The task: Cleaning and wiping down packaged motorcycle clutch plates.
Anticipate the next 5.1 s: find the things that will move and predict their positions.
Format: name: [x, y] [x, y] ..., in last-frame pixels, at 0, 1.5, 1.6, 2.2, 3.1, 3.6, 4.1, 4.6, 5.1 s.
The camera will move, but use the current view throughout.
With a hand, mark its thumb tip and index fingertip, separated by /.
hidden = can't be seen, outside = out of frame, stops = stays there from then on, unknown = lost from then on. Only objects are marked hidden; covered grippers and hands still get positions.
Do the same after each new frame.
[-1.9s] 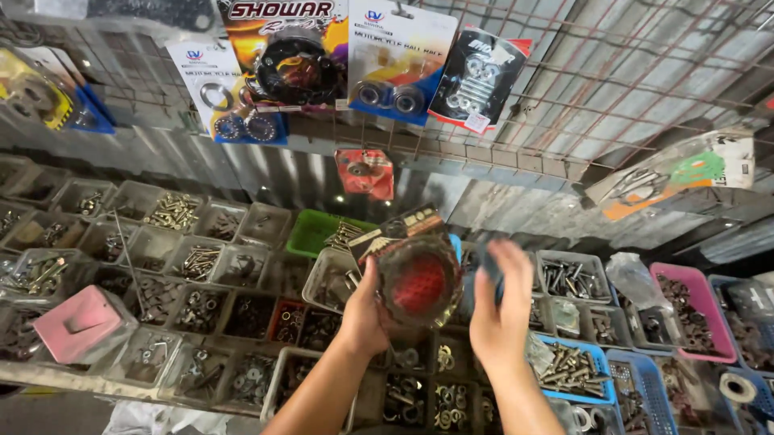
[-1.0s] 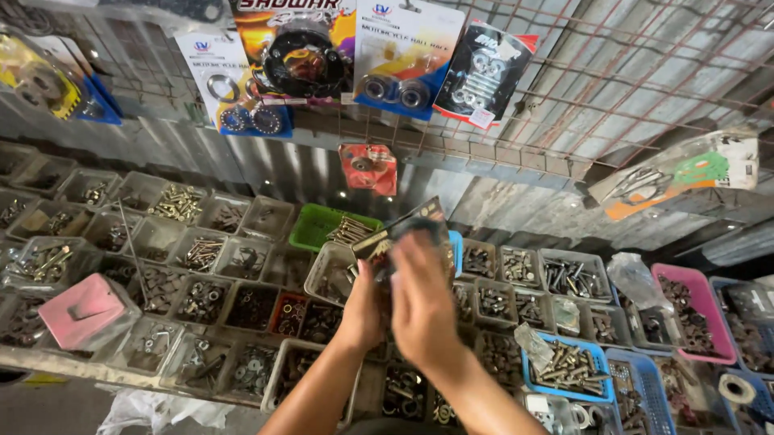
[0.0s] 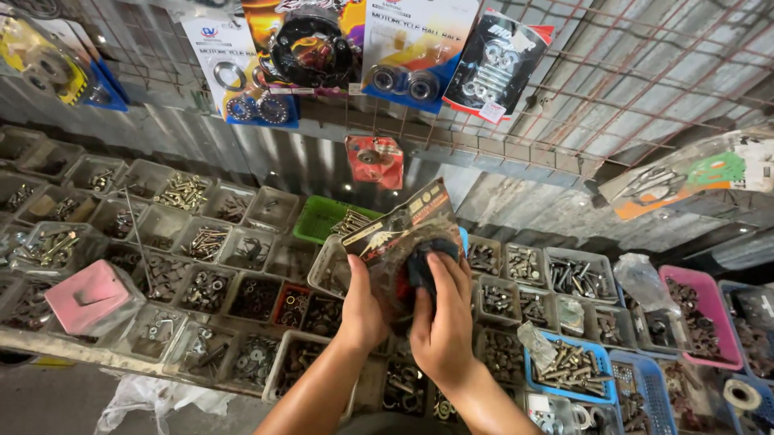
packaged clutch plates: [405, 248] [416, 250] [415, 244] [403, 249] [404, 244] [408, 247] [408, 228] [425, 236] [446, 256]
dark blue wiping cloth: [431, 259] [425, 255] [412, 261] [465, 260] [439, 261] [434, 233] [423, 257] [444, 237] [478, 254]
left hand: [354, 254]/[411, 244] [379, 247]/[404, 253] [368, 239]/[400, 256] [364, 220]/[388, 240] [360, 223]/[377, 242] [376, 208]/[404, 229] [362, 203]/[391, 232] [405, 251]/[425, 273] [427, 278]/[430, 308]
right hand: [418, 292]/[428, 259] [428, 281]/[426, 253] [419, 292]/[412, 260] [452, 275]/[433, 247] [441, 274]/[412, 257] [445, 254]/[430, 220] [434, 276]/[402, 263] [453, 263]/[417, 252] [496, 264]/[480, 244]

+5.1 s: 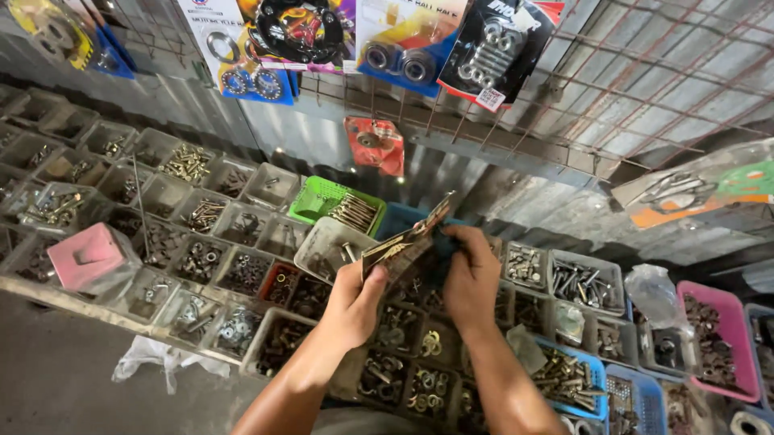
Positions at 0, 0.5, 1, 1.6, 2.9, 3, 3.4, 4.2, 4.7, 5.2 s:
packaged clutch plates: [405, 245] [389, 237] [371, 235] [363, 220] [368, 250] [366, 252] [381, 267] [381, 250] [376, 256] [368, 256]
dark blue wiping cloth: [443, 245] [431, 236] [400, 227] [392, 266] [410, 250] [410, 252] [408, 255] [415, 267] [405, 256] [397, 256]
left hand: [382, 267]/[384, 298] [354, 246]/[364, 279] [340, 226]/[350, 266] [342, 252]/[347, 234] [330, 253]/[355, 236] [330, 263]/[354, 236] [385, 295]/[393, 269] [352, 319]/[367, 250] [376, 288]/[386, 257] [363, 296]/[375, 267]
right hand: [462, 257]/[446, 235] [429, 243]/[424, 215] [401, 237]/[392, 211] [387, 246]/[398, 234] [401, 247]/[417, 222] [402, 252]/[414, 225] [411, 267]/[398, 238] [423, 264]/[429, 232] [410, 280]/[400, 239] [400, 276]/[393, 238]

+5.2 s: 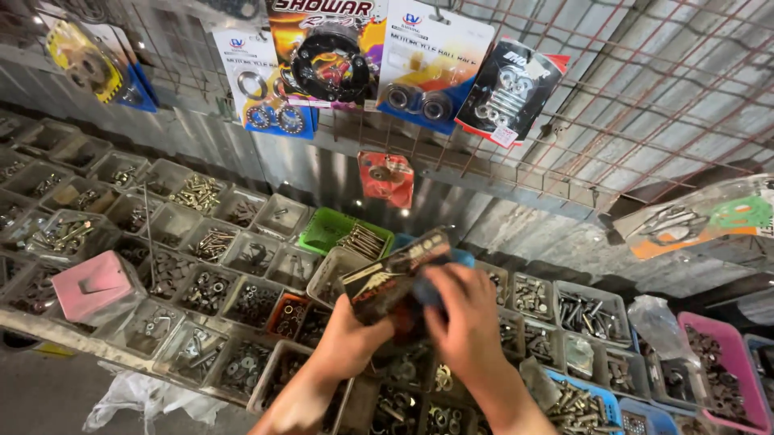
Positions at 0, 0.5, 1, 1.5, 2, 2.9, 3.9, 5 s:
packaged clutch plates: [397, 288] [383, 291] [413, 298] [403, 289] [426, 289] [410, 285] [420, 290] [415, 295]
dark blue wiping cloth: [428, 288] [429, 316] [464, 294] [458, 299] [466, 303] [461, 297] [463, 311] [459, 321]
left hand: [392, 327]/[404, 298] [379, 325]/[372, 281] [333, 323]/[388, 288] [391, 317]/[391, 285] [382, 351]/[412, 292] [395, 312]/[401, 285] [408, 322]/[415, 283] [408, 325]/[416, 302]
right hand: [429, 307]/[426, 269] [425, 314]/[443, 282] [460, 297]/[465, 259] [455, 300]/[469, 270] [466, 306]/[476, 272] [454, 297]/[470, 267] [457, 310]/[476, 281] [454, 318]/[467, 290]

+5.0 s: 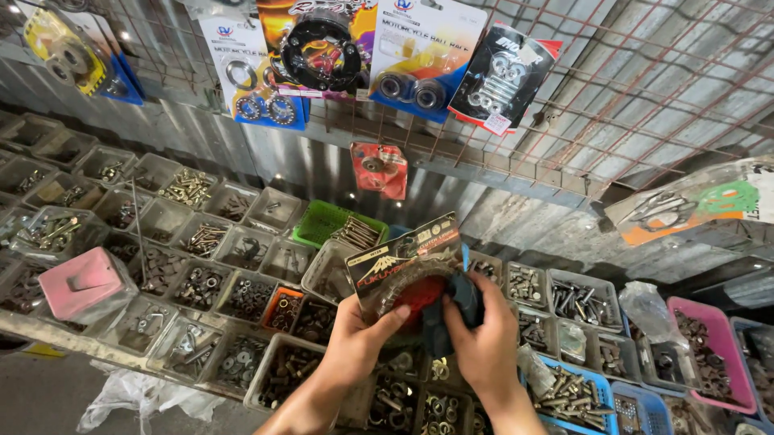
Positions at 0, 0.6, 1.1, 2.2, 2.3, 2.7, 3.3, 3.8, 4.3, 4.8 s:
packaged clutch plates: [411, 284] [421, 296] [418, 317] [422, 320] [420, 323] [410, 289] [437, 329] [431, 314] [492, 307] [481, 320]
dark blue wiping cloth: [455, 308] [474, 300] [453, 300] [468, 295] [455, 304] [453, 312] [466, 307] [446, 339] [446, 326] [446, 312]
left hand: [404, 314]/[412, 291] [374, 316]/[408, 278] [413, 329]/[418, 307] [383, 320]/[412, 290] [410, 342]/[415, 296] [403, 317]/[410, 291] [414, 381]/[439, 319] [416, 346]/[429, 311] [485, 376]/[506, 343] [437, 317]/[447, 301]
right hand: [450, 305]/[463, 278] [470, 309]/[478, 268] [447, 314]/[446, 280] [461, 312]/[463, 273] [448, 314]/[447, 283] [441, 313]/[454, 286] [472, 318]/[463, 286] [460, 322]/[471, 297] [532, 313]/[518, 288] [507, 294]/[508, 280]

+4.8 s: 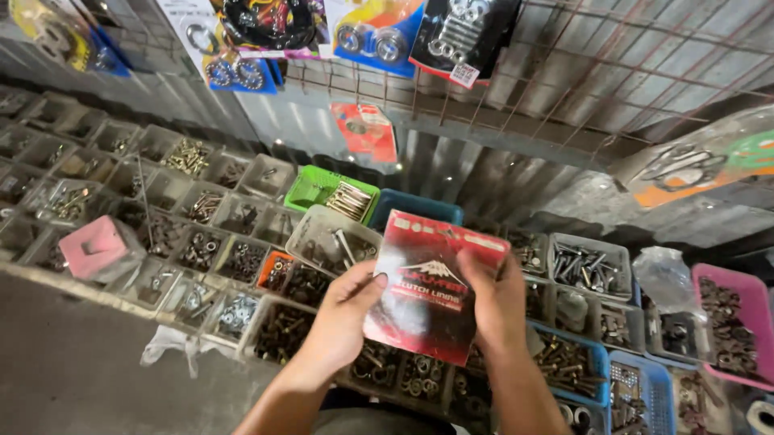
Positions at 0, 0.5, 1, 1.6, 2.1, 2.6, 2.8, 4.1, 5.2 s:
packaged clutch plates: [433, 288] [389, 248] [338, 257] [320, 258] [319, 252] [317, 233] [322, 238] [306, 230] [336, 236]
dark blue wiping cloth: [386, 281] [377, 265] [356, 225] [301, 242] [302, 262] [292, 291] [363, 273] [336, 249] [343, 259]
left hand: [383, 284]/[397, 268] [333, 266]/[349, 246] [283, 256]/[305, 242] [267, 248]/[296, 243] [263, 250]/[292, 246] [287, 273]/[306, 258] [308, 283]/[310, 239] [274, 246]/[302, 247] [306, 284]/[329, 262]
right hand: [466, 261]/[472, 246] [336, 326]/[338, 279] [348, 253]/[358, 220] [292, 273]/[295, 232] [296, 300]/[296, 258] [273, 310]/[298, 252] [335, 300]/[363, 248] [324, 278]/[329, 247] [336, 279]/[337, 253]

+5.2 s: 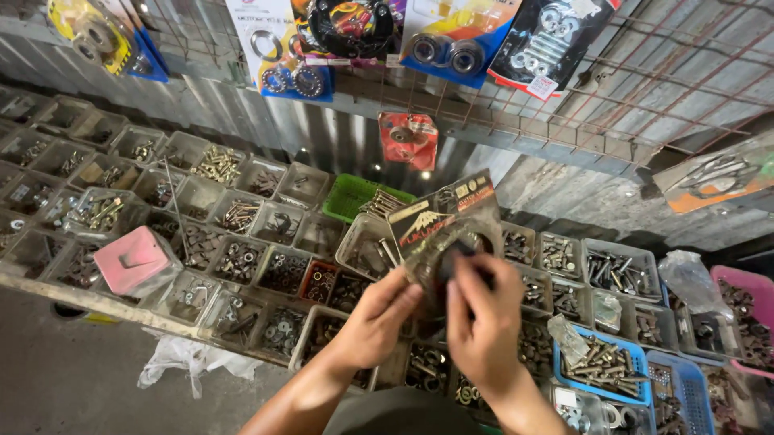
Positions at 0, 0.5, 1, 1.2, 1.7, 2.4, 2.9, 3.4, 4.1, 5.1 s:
packaged clutch plates: [447, 242] [440, 251] [441, 242] [439, 251] [432, 236] [445, 256] [440, 269] [428, 259] [376, 237] [443, 268]
dark blue wiping cloth: [460, 265] [445, 262] [428, 273] [452, 254] [453, 287] [474, 245] [448, 253] [453, 252] [416, 303] [419, 309]
left hand: [419, 291]/[440, 268] [403, 293]/[423, 267] [390, 258]/[410, 246] [402, 264]/[419, 247] [396, 252]/[413, 237] [409, 275]/[422, 270] [399, 286]/[416, 283] [425, 290]/[425, 262] [382, 271]/[377, 247] [416, 321]/[431, 297]
right hand: [452, 285]/[453, 258] [440, 287]/[436, 259] [433, 295]/[421, 271] [455, 273]/[452, 243] [457, 288]/[456, 257] [486, 270]/[479, 247] [443, 279]/[446, 247] [458, 278]/[457, 246] [416, 291]/[416, 274] [427, 318]/[418, 308]

